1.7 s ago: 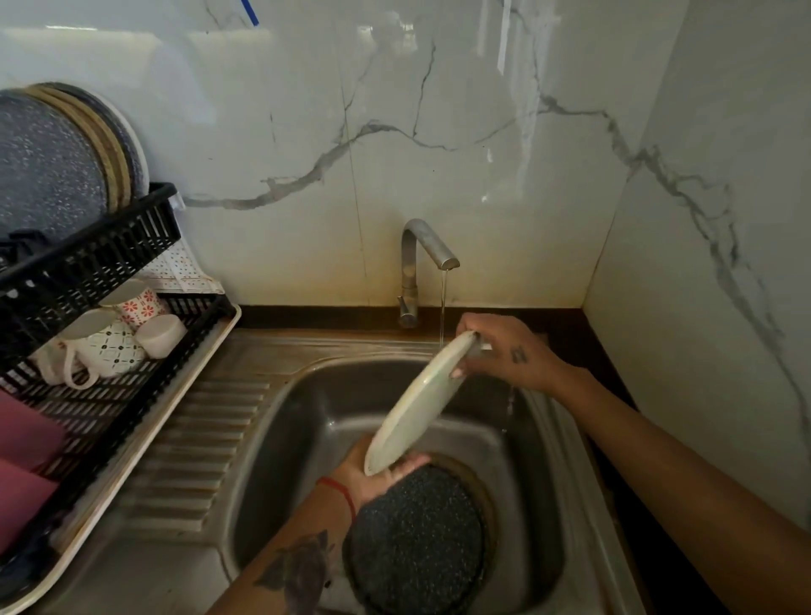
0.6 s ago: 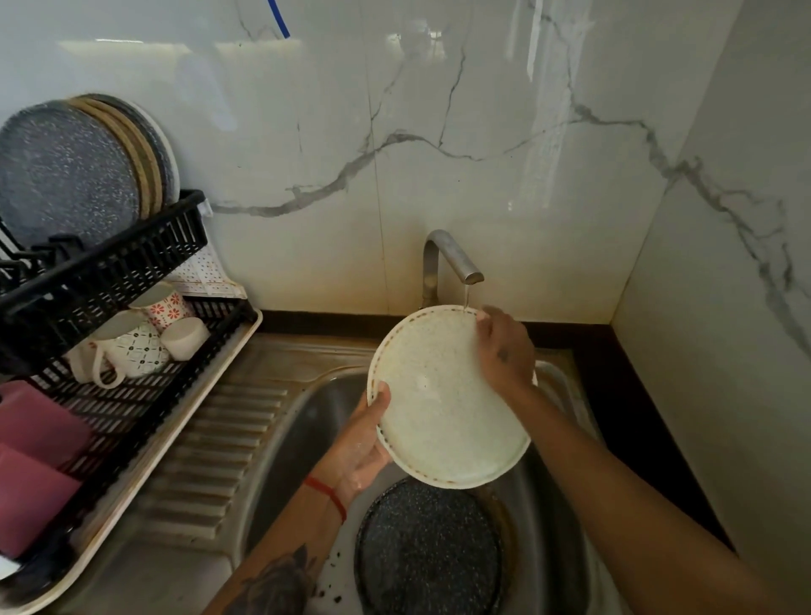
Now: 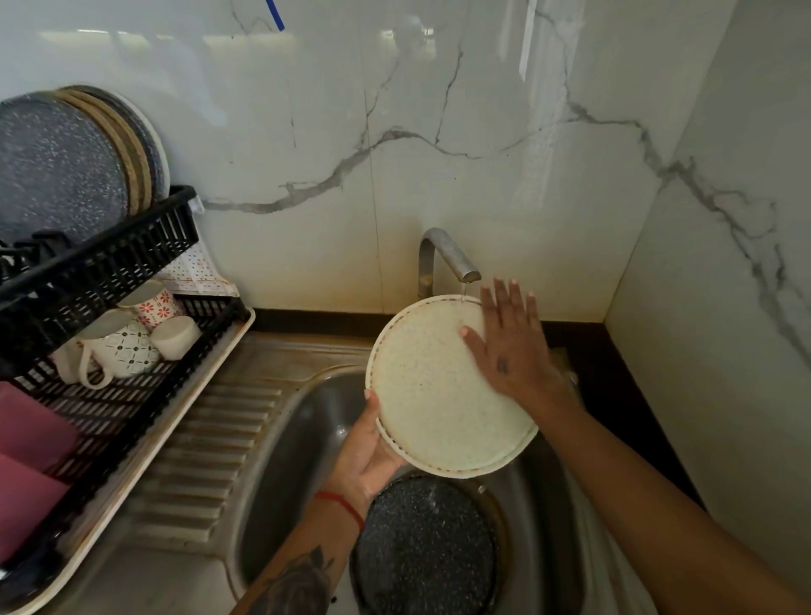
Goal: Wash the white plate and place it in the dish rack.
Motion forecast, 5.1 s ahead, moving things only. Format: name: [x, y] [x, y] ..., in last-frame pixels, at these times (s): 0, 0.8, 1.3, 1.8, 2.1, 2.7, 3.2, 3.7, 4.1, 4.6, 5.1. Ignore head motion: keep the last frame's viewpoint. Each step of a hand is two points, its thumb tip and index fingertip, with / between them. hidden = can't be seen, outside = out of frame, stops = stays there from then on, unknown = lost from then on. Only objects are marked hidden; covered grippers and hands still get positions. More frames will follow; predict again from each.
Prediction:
white plate: [452, 387] [474, 375] [443, 380] [440, 396] [451, 392] [466, 412] [480, 406] [459, 410] [448, 382] [396, 337] [86, 117]
left hand: [379, 390]/[409, 385] [392, 393]/[408, 380] [378, 396]/[390, 387] [372, 401]/[384, 397] [345, 406]/[394, 415] [390, 375]/[400, 366] [431, 433]/[434, 422] [408, 388]/[407, 354] [389, 416]/[364, 364] [285, 357]/[263, 300] outside
right hand: [461, 324]/[487, 280] [383, 409]/[377, 359] [420, 389]/[440, 337] [513, 360]/[526, 357] [550, 353]/[518, 361] [541, 396]/[536, 383] [534, 339]/[540, 320] [513, 412]/[534, 388] [517, 378]/[534, 356] [461, 336]/[480, 310] [118, 107]/[120, 65]

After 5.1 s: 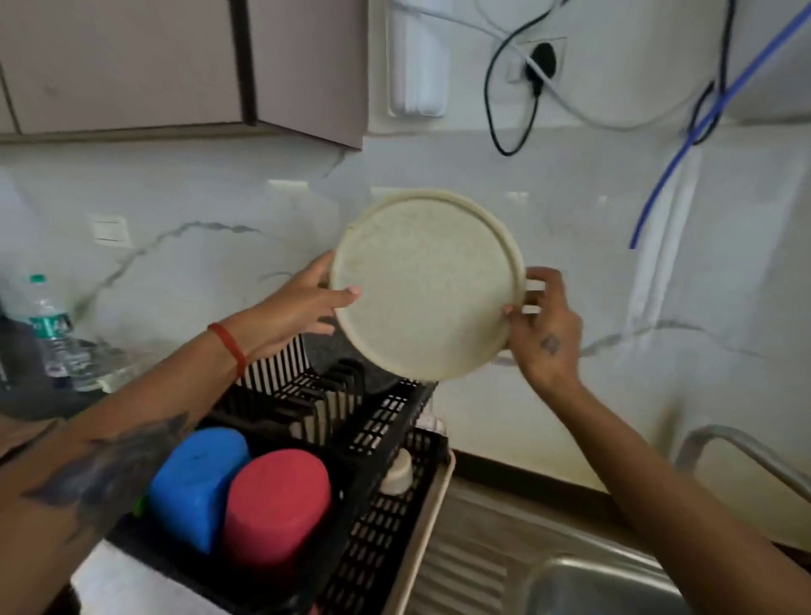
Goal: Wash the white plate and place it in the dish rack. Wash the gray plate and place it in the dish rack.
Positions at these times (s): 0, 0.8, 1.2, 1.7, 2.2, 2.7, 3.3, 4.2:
white plate: [428, 285] [354, 327] [360, 328] stops
gray speckled plate: outside outside outside outside outside outside outside [781, 589]
left hand: [362, 286]/[360, 248] [305, 326]/[297, 296] [352, 327]/[344, 296] [554, 499]/[554, 449] outside outside outside [691, 578]/outside
right hand: [514, 300]/[526, 272] [403, 337]/[407, 316] [397, 351]/[416, 311] [606, 571]/[610, 532] outside outside outside outside

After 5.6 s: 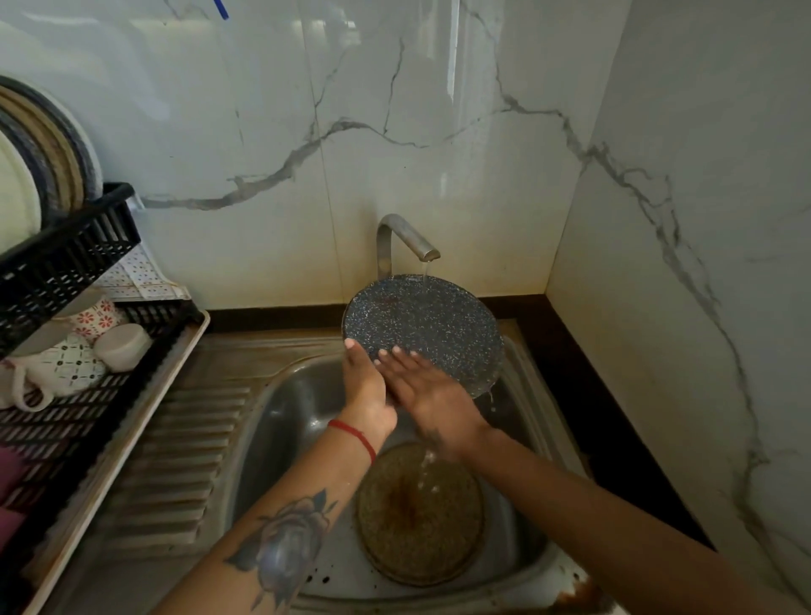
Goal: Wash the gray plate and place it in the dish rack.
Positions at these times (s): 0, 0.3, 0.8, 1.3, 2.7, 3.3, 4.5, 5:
gray speckled plate: [423, 337] [405, 336] [431, 351] [419, 346] [413, 349] [435, 359] [397, 336] [406, 340]
left hand: [351, 338]/[371, 345] [340, 343]/[339, 338] [350, 353]/[354, 343] [342, 359]/[333, 342] [339, 341]/[332, 333] [350, 363]/[373, 365] [336, 338]/[363, 333] [344, 339]/[371, 339]
right hand: [411, 408]/[379, 356] [439, 402]/[420, 372] [398, 424]/[386, 365] [415, 428]/[389, 387] [438, 430]/[420, 376] [374, 370]/[372, 327] [382, 302]/[394, 261] [380, 312]/[390, 271]

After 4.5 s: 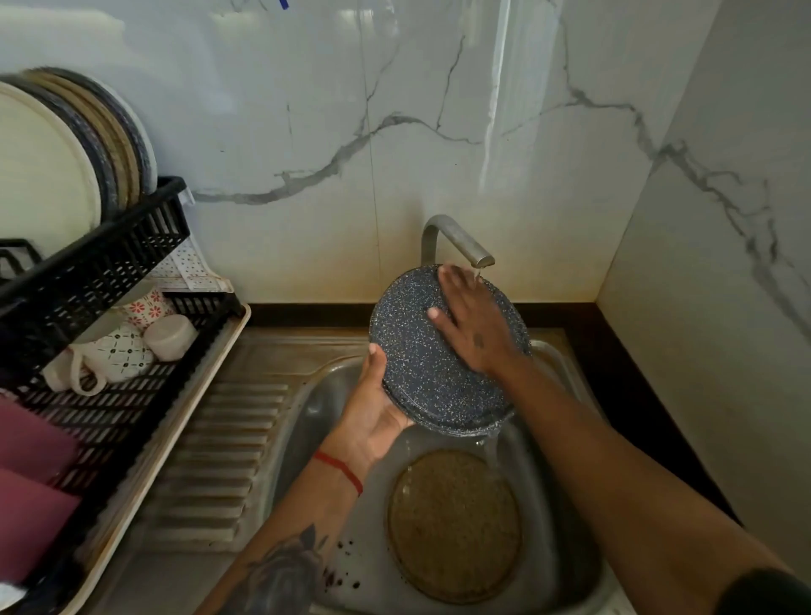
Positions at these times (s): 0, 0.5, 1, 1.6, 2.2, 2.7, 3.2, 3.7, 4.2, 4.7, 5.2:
gray speckled plate: [449, 350] [457, 355] [458, 356] [446, 333] [483, 355] [460, 380] [471, 401] [474, 376] [477, 379] [461, 370] [445, 378]
left hand: [381, 344]/[407, 339] [388, 346]/[414, 346] [389, 347]/[416, 349] [375, 340]/[403, 338] [408, 350]/[428, 349] [384, 371]/[404, 374] [424, 403]/[456, 418] [436, 362]/[439, 351] [404, 357]/[414, 355] [384, 362]/[418, 363] [376, 372]/[409, 378]
right hand: [429, 309]/[442, 265] [427, 319]/[437, 276] [440, 325]/[451, 283] [456, 443]/[431, 404] [424, 330]/[444, 282] [530, 419]/[514, 367] [485, 375]/[499, 357] [408, 337]/[410, 333] [438, 324]/[458, 290] [461, 322]/[482, 285] [476, 354]/[498, 315]

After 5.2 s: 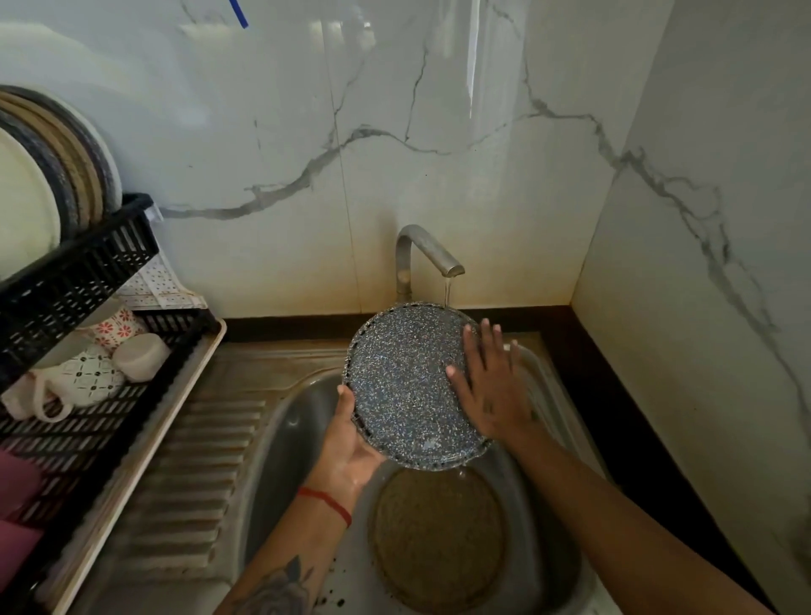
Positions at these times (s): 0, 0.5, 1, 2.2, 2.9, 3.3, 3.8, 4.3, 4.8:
gray speckled plate: [422, 387] [433, 400] [435, 400] [443, 397] [410, 412] [367, 324] outside outside [1, 220]
left hand: [352, 384]/[386, 388] [353, 390]/[390, 396] [358, 390]/[381, 394] [405, 399]/[378, 365] [356, 467]/[315, 418] [279, 392]/[245, 321] outside outside outside
right hand: [451, 362]/[472, 321] [496, 359]/[518, 340] [520, 368]/[495, 376] [504, 393]/[503, 380] [488, 413]/[496, 404] [438, 323]/[453, 307] [67, 139]/[42, 98] [27, 215]/[15, 179] [21, 249]/[41, 202]

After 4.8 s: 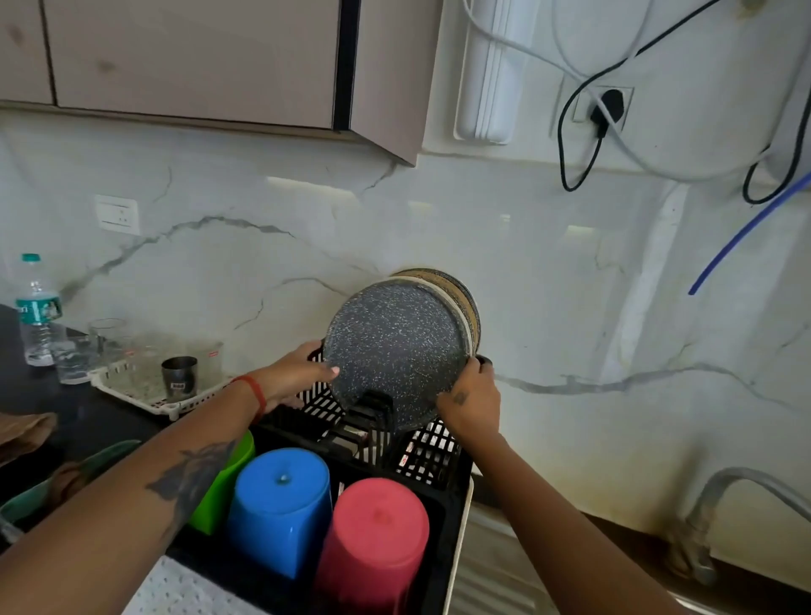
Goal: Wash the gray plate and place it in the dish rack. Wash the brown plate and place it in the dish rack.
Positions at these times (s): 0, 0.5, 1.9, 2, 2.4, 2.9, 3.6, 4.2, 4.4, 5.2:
left hand: [339, 369]/[325, 343] [404, 354]/[410, 329] outside outside outside outside outside outside outside [712, 599]/[692, 603]
right hand: [445, 394]/[464, 362] [498, 391]/[513, 360] outside outside outside outside outside outside outside outside

